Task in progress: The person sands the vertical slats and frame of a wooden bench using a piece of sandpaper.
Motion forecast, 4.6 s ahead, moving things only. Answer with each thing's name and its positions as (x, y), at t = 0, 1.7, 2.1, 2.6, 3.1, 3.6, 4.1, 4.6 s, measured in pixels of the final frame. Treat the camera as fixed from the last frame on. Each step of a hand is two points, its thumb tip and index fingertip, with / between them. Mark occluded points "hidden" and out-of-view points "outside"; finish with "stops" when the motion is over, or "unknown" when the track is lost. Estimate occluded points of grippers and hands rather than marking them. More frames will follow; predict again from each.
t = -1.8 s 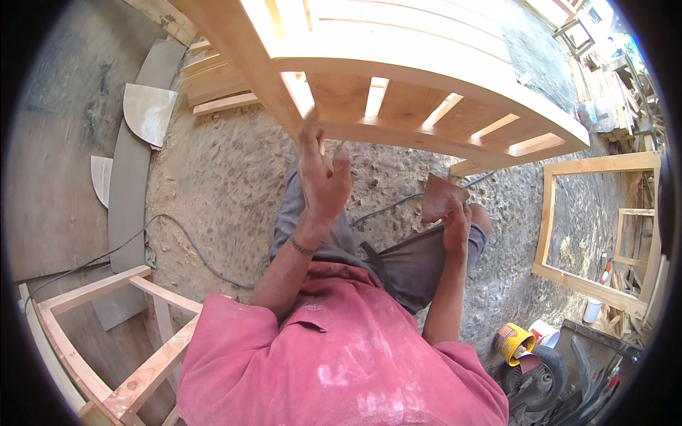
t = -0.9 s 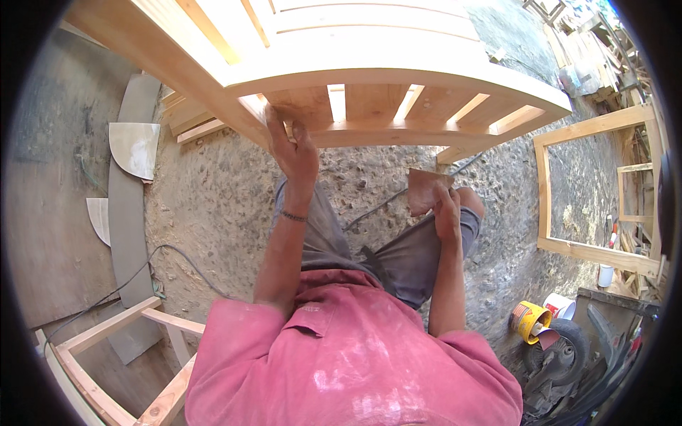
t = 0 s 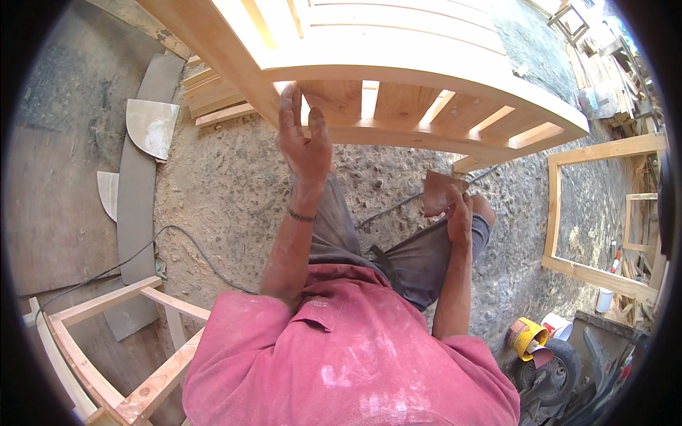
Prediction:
piece of brown sandpaper: (442, 193) (436, 105) (432, 119) (435, 101) (444, 107) (439, 109) (433, 113) (432, 106)
left hand: (311, 115)/(291, 85) (460, 118)/(440, 90) (454, 127)/(443, 100) (451, 118)/(442, 94) (456, 116)/(454, 102) (453, 115)/(443, 94) (448, 118)/(435, 95) (449, 115)/(444, 102)
right hand: (455, 188)/(448, 185) (514, 176)/(514, 177) (550, 73)/(545, 86) (547, 70)/(545, 86) (548, 72)/(545, 85) (549, 74)/(548, 94) (547, 74)/(548, 94) (544, 77)/(544, 89)

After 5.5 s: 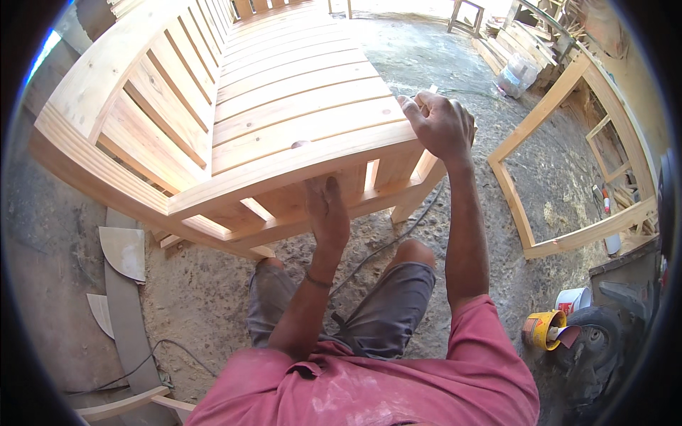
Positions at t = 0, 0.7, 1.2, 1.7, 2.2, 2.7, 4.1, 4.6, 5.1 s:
piece of brown sandpaper: (318, 184) (315, 192) (316, 193) (315, 190) (364, 208) (397, 169) (370, 183) (371, 172) (376, 158)
left hand: (330, 179)/(318, 159) (337, 195)/(317, 177) (342, 202)/(316, 185) (332, 196)/(324, 185) (379, 243)/(368, 216) (411, 179)/(399, 157) (386, 179)/(374, 165) (390, 171)/(363, 158) (394, 167)/(376, 150)
right hand: (405, 104)/(418, 113) (404, 102)/(416, 112) (405, 101)/(419, 115) (407, 101)/(417, 111) (409, 100)/(421, 113) (418, 98)/(432, 114) (394, 106)/(399, 110) (403, 109)/(409, 118) (402, 101)/(410, 105)

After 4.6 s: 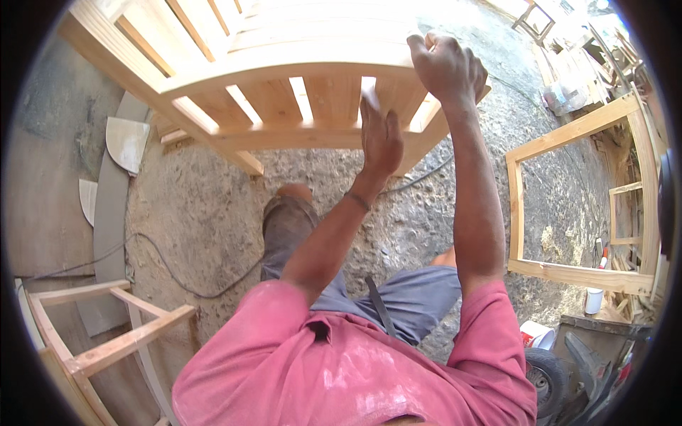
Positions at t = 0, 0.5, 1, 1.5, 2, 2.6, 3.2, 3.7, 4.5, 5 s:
piece of brown sandpaper: (371, 101) (380, 89) (371, 104) (370, 97) (366, 92) (369, 95) (372, 96) (372, 105) (378, 92) (371, 111)
left hand: (390, 106)/(368, 86) (395, 103)/(383, 83) (398, 117)/(371, 91) (387, 118)/(369, 91) (379, 116)/(367, 86) (378, 114)/(367, 88) (387, 109)/(374, 87) (392, 110)/(372, 85) (391, 102)/(377, 85) (390, 137)/(381, 113)

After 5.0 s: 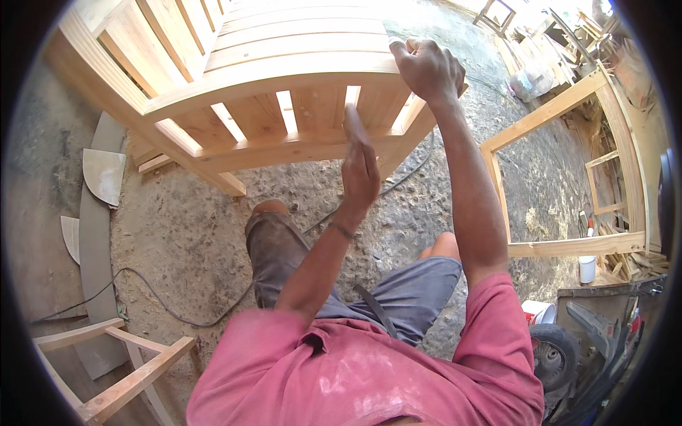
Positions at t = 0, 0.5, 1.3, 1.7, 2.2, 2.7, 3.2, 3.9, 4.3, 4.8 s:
piece of brown sandpaper: (353, 118) (420, 105) (421, 102) (414, 101) (416, 111) (406, 110) (406, 110) (408, 109) (408, 103) (412, 108)
left hand: (374, 142)/(362, 119) (438, 123)/(427, 95) (453, 124)/(430, 91) (460, 122)/(431, 77) (461, 125)/(440, 86) (442, 117)/(416, 98) (429, 132)/(414, 105) (437, 130)/(414, 99) (447, 135)/(412, 97) (453, 142)/(415, 100)
right hand: (398, 47)/(404, 60) (399, 48)/(407, 63) (378, 48)/(393, 46) (373, 36)/(388, 42) (376, 39)/(393, 47) (371, 36)/(388, 46) (374, 38)/(387, 61) stops

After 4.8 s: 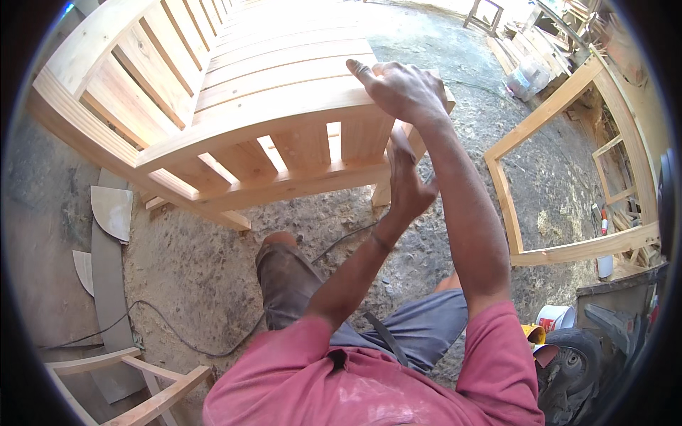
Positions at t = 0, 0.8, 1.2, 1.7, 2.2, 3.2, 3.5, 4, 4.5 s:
piece of brown sandpaper: (400, 134) (399, 138) (399, 134) (418, 136) (407, 129) (432, 231) (417, 231) (413, 231) (416, 237)
left hand: (445, 164)/(402, 124) (444, 157)/(413, 122) (451, 147)/(429, 120) (457, 144)/(425, 111) (434, 133)/(418, 110) (423, 164)/(397, 128) (422, 141)/(395, 113) (426, 132)/(401, 101) (424, 154)/(399, 118)
right hand: (349, 68)/(372, 86) (350, 69)/(370, 84) (353, 60)/(373, 64) (408, 21)/(386, 37) (388, 29)/(391, 44) (436, 230)/(429, 226) (417, 230)/(415, 231) (414, 229)/(411, 228) (410, 235)/(411, 234)

